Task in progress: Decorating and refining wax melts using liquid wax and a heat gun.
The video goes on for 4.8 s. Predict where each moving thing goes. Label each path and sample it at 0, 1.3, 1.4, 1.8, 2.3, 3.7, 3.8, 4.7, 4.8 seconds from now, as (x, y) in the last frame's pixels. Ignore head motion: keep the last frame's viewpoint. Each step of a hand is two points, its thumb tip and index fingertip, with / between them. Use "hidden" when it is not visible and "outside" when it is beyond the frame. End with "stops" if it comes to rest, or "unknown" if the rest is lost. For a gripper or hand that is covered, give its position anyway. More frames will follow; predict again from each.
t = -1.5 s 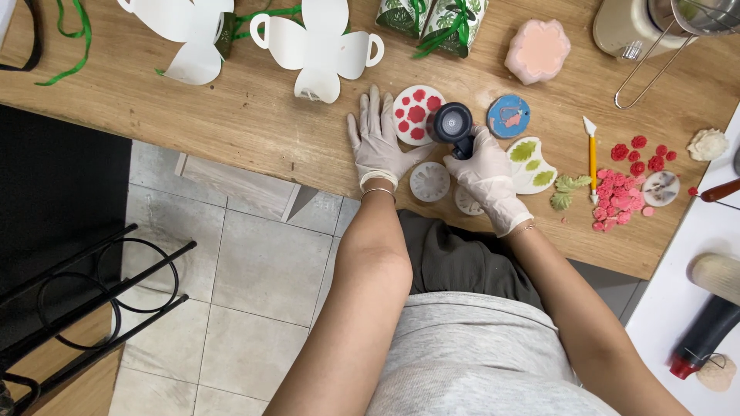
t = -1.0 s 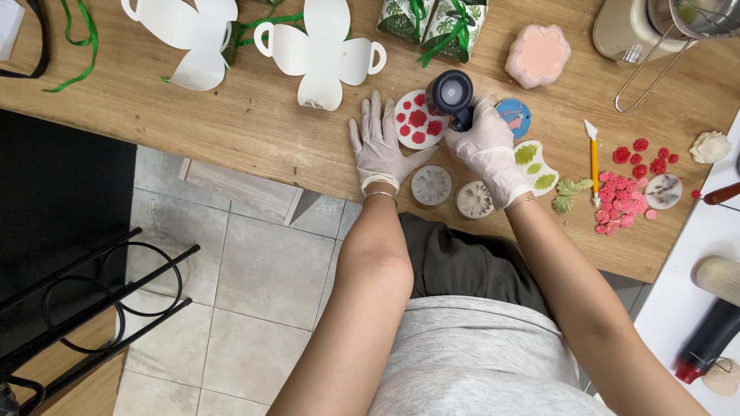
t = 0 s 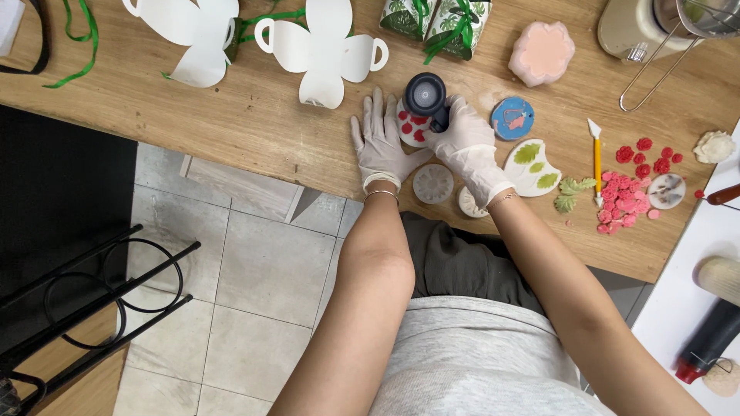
dark blue handheld heat gun: (427, 96) (430, 92) (417, 107) (434, 95) (426, 111) (445, 117) (434, 128) (450, 127) (444, 134)
right hand: (423, 136)/(448, 109) (430, 129)/(453, 101) (420, 142)/(439, 110) (433, 132)/(453, 106) (430, 142)/(448, 115) (447, 148)/(463, 126) (439, 161)/(453, 131) (444, 148)/(467, 118) (443, 159)/(459, 128)

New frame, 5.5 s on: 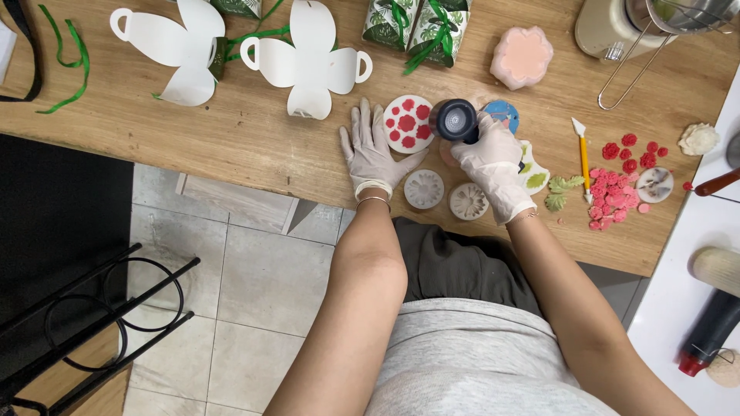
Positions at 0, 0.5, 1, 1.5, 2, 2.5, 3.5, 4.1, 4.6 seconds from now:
dark blue handheld heat gun: (456, 121) (454, 119) (448, 122) (451, 123) (447, 131) (448, 130) (441, 136) (434, 139) (441, 124)
right hand: (456, 143)/(468, 123) (451, 140)/(466, 125) (443, 141)/(463, 132) (446, 142)/(465, 131) (447, 153)/(462, 138) (440, 154)/(463, 136) (433, 162)/(451, 133) (429, 163)/(443, 115) (430, 151)/(450, 104)

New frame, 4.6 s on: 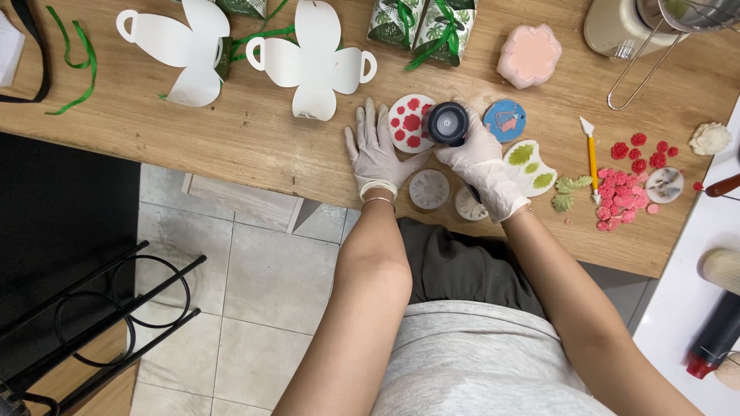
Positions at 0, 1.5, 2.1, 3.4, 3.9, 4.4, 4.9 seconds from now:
dark blue handheld heat gun: (447, 124) (450, 114) (419, 111) (431, 100) (440, 104) (414, 131) (438, 108)
right hand: (436, 150)/(456, 103) (440, 142)/(453, 109) (420, 138)/(430, 90) (425, 134)/(438, 94) (430, 134)/(449, 92) (414, 162)/(418, 105) (432, 137)/(444, 94)

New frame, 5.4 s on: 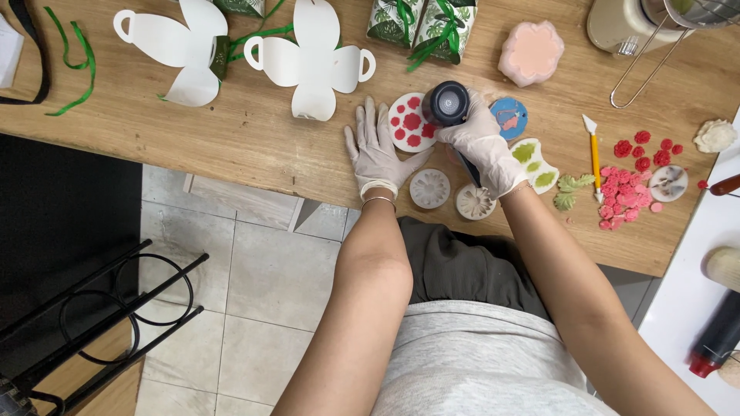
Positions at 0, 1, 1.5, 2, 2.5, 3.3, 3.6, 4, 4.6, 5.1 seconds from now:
dark blue handheld heat gun: (449, 104) (429, 133) (429, 134) (445, 126) (446, 125) (426, 114) (417, 112) (414, 112) (422, 110) (438, 106)
left hand: (432, 150)/(379, 103) (430, 158)/(377, 103) (429, 158)/(377, 104) (430, 158)/(379, 104) (430, 156)/(379, 103) (431, 155)/(379, 104) (429, 156)/(378, 104) (427, 157)/(377, 104) (428, 157)/(378, 105) (429, 152)/(407, 101)
right hand: (437, 132)/(448, 93) (426, 161)/(429, 111) (427, 159)/(429, 113) (441, 155)/(446, 97) (441, 153)/(447, 99) (422, 143)/(431, 97) (412, 143)/(426, 94) (410, 141)/(422, 89) (417, 141)/(434, 87) (428, 139)/(443, 92)

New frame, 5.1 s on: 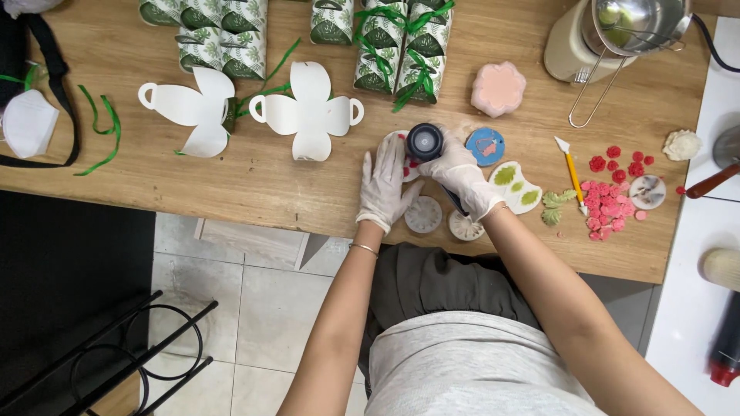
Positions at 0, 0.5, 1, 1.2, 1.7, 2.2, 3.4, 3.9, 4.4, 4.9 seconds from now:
dark blue handheld heat gun: (425, 142) (431, 140) (435, 139) (435, 139) (433, 139) (434, 139) (426, 156) stops
left hand: (422, 183)/(397, 141) (423, 170)/(409, 127) (416, 183)/(398, 145) (415, 183)/(392, 144) (413, 181)/(388, 144) (421, 189)/(407, 148) (402, 187)/(366, 152) stops
right hand: (420, 172)/(429, 130) (425, 164)/(434, 132) (428, 168)/(433, 133) (426, 166)/(432, 136) (425, 166)/(431, 136) (427, 168)/(430, 137) (420, 182)/(428, 147) (424, 182)/(428, 148) stops

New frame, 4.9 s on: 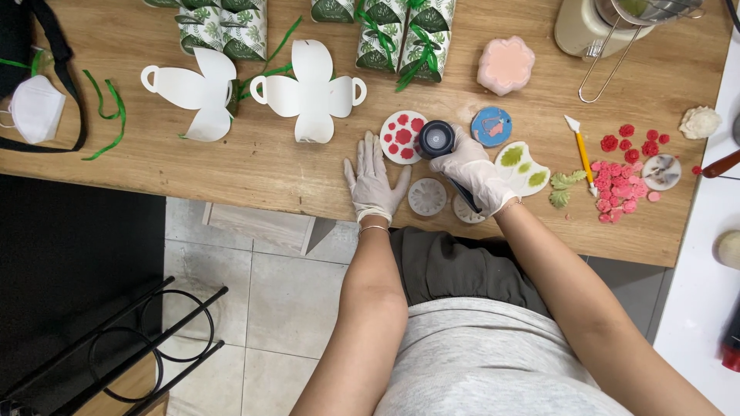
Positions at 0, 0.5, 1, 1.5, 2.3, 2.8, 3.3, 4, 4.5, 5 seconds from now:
dark blue handheld heat gun: (436, 140) (436, 139) (432, 117) (429, 114) (428, 119) (428, 118) (427, 119) (419, 102) (413, 106) (411, 107)
right hand: (431, 165)/(438, 134) (432, 165)/(439, 134) (424, 144)/(439, 116) (421, 141)/(432, 113) (422, 143)/(432, 115) (421, 145)/(430, 115) (423, 145)/(432, 115) (416, 128)/(418, 102) stops

